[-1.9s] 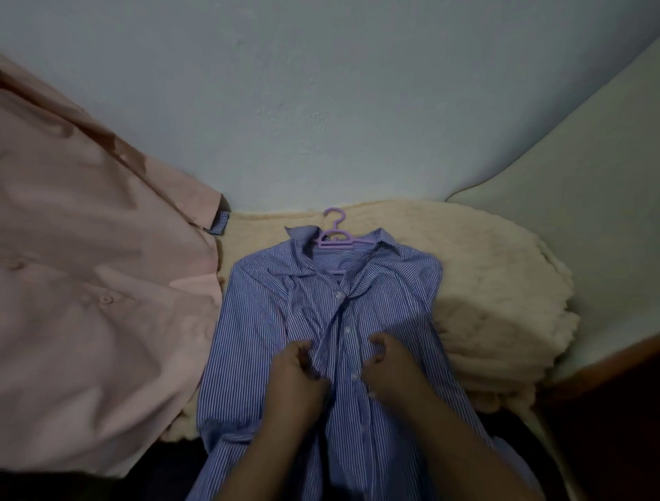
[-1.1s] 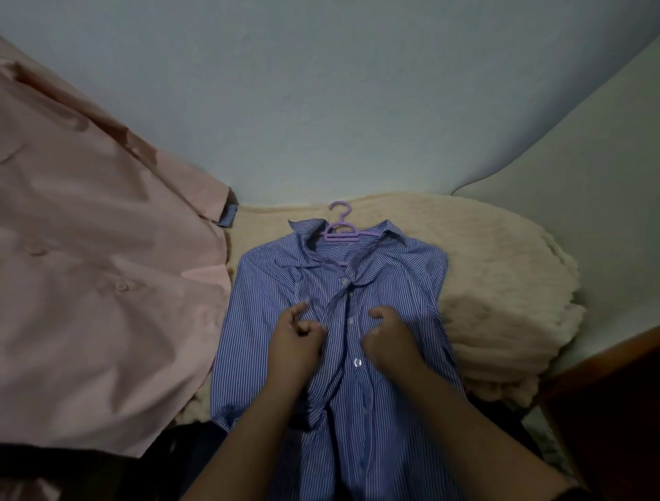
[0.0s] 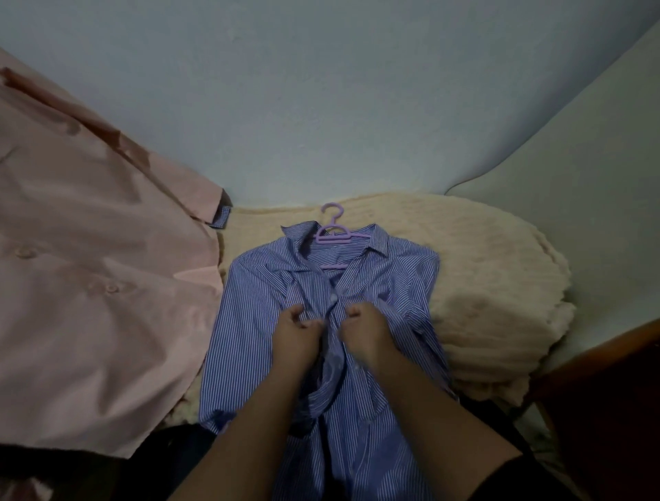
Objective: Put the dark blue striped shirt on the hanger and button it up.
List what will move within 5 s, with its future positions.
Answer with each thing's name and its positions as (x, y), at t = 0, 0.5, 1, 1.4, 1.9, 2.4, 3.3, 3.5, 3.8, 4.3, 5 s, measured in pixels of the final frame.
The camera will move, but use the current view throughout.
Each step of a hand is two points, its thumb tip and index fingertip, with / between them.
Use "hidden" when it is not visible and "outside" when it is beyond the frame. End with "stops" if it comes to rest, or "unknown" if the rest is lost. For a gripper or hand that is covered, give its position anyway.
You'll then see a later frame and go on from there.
left hand: (322, 319)/(302, 303) (319, 333)/(307, 317) (325, 339)/(311, 319) (329, 339)/(314, 321) (323, 341)/(316, 325) (327, 342)/(333, 340) (332, 341)/(335, 344) (331, 338)/(331, 345) (327, 335)/(332, 342) (326, 338)/(329, 343) (333, 355)/(331, 345)
right hand: (347, 324)/(344, 311) (349, 329)/(350, 313) (346, 332)/(344, 317) (341, 334)/(344, 316) (342, 337)/(347, 320) (341, 336)/(343, 324) (341, 337)/(351, 324) (341, 339)/(336, 338) (359, 313)/(360, 311) (352, 328)/(348, 321) (338, 338)/(335, 346)

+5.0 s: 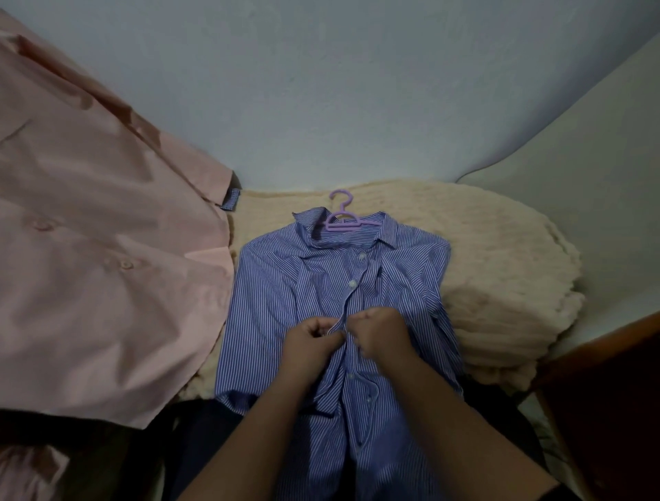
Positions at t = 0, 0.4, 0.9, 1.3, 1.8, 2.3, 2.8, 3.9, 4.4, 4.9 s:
left hand: (344, 336)/(342, 327) (341, 329)/(345, 327) (339, 331)/(338, 334) (345, 344)/(341, 337) (343, 323)/(343, 327) (344, 313)/(349, 321) (341, 320)/(343, 320) (335, 321)/(341, 325) (340, 316)/(344, 328) (346, 326)/(342, 330)
right hand: (348, 320)/(346, 327) (352, 324)/(345, 323) (349, 325)/(334, 321) (350, 328)/(342, 330) (355, 315)/(349, 309) (379, 293)/(373, 284) (371, 311)/(374, 305) (342, 322)/(357, 305) (346, 327)/(354, 311) (341, 320)/(350, 318)

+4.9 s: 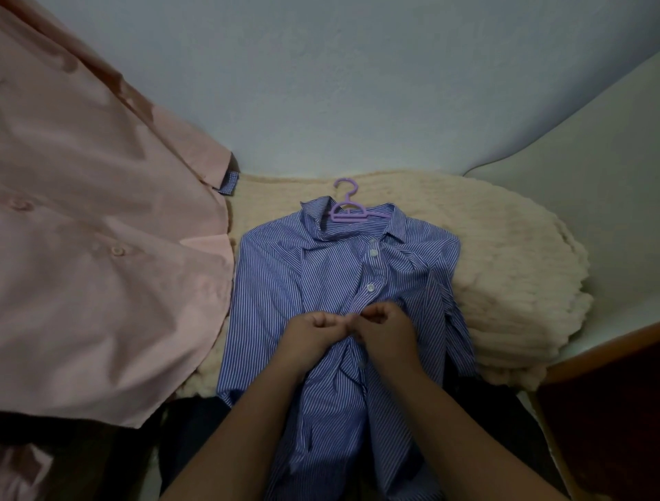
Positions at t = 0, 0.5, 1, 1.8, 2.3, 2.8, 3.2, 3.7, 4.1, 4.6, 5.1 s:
dark blue striped shirt: (346, 337) (346, 338) (347, 339) (348, 341) (346, 339) (352, 325) (353, 278) (357, 285) (354, 305) (353, 305) (346, 300)
left hand: (354, 322)/(350, 326) (356, 339)/(345, 328) (348, 326)/(350, 328) (355, 337)/(354, 336) (328, 318)/(322, 309) (290, 255)/(296, 259) (304, 182)/(297, 184) (333, 228)/(297, 201) (312, 295)/(296, 248) (368, 275)/(360, 236) (345, 273)/(342, 235)
right hand: (350, 317)/(360, 314) (356, 320)/(361, 315) (356, 326)/(364, 315) (361, 327)/(382, 315) (373, 324)/(377, 287) (415, 270)/(427, 249) (407, 210)/(422, 183) (414, 238)/(432, 197) (408, 316)/(408, 254) (395, 267)/(384, 257) (384, 263)/(382, 260)

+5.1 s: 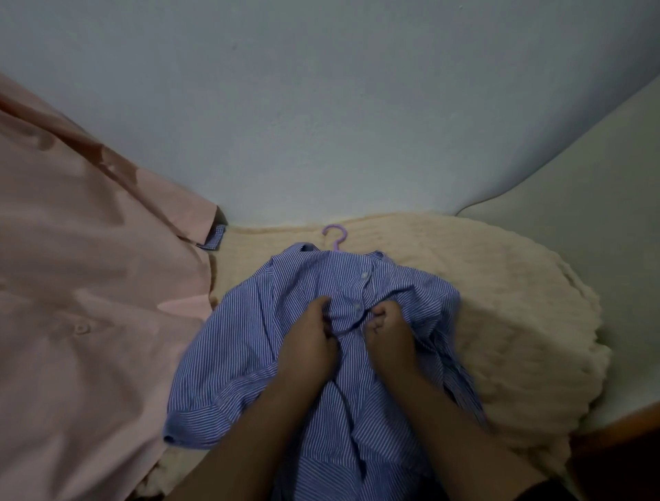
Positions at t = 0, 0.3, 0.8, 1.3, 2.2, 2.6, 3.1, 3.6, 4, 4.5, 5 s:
dark blue striped shirt: (333, 365) (333, 368) (332, 366) (338, 379) (335, 376) (335, 376) (337, 376) (336, 376) (337, 389) (336, 383) (338, 391)
left hand: (331, 334)/(327, 291) (345, 332)/(339, 324) (332, 332)/(328, 312) (347, 366)/(339, 338) (343, 367)/(321, 336) (345, 370)/(326, 342) (346, 371)/(331, 347) (319, 383)/(301, 348) (331, 423)/(314, 365) (341, 410)/(334, 378) (348, 439)/(324, 395)
right hand: (374, 320)/(371, 317) (378, 319)/(378, 312) (372, 322)/(376, 317) (358, 363)/(382, 352) (357, 362)/(372, 351) (358, 366)/(367, 360) (361, 366)/(377, 364) (369, 386)/(377, 379) (398, 430)/(380, 410) (368, 384)/(367, 391) (365, 435)/(363, 450)

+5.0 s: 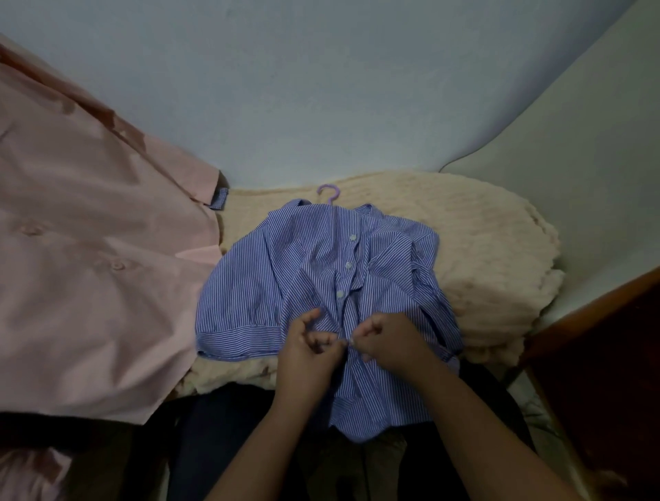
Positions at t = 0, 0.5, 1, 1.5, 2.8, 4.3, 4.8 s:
dark blue striped shirt: (334, 305) (333, 305) (333, 303) (334, 304) (333, 300) (334, 278) (338, 304)
purple plastic hanger: (329, 195) (329, 195) (329, 195) (329, 195) (329, 195) (332, 207) (326, 228)
left hand: (343, 341)/(323, 309) (342, 348)/(321, 313) (344, 346)/(326, 316) (345, 346)/(334, 329) (328, 264)/(326, 260) (295, 219)/(312, 200) (289, 226)/(297, 227)
right hand: (357, 338)/(355, 345) (351, 336)/(346, 340) (352, 338)/(347, 336) (349, 334)/(351, 339) (359, 273)/(353, 261) (377, 218)/(367, 191) (362, 238)/(353, 217)

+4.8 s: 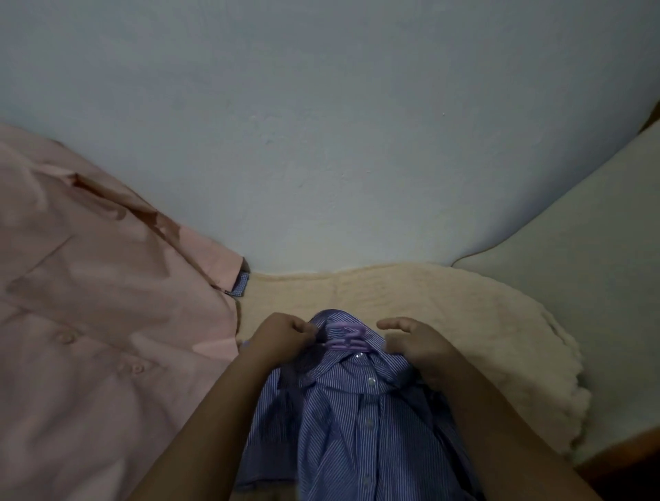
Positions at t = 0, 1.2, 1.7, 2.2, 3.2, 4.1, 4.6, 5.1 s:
dark blue striped shirt: (356, 426) (348, 379) (344, 383) (343, 365) (398, 322) (317, 205) (319, 188) (344, 197)
purple plastic hanger: (345, 337) (347, 316) (350, 317) (342, 269) outside outside outside hidden
left hand: (310, 335)/(317, 334) (302, 310)/(297, 294) (353, 331)/(344, 301) (340, 289)/(329, 256) outside unknown
right hand: (380, 350)/(372, 329) (388, 300)/(391, 290) (385, 302)/(387, 294) (393, 278)/(399, 265) unknown

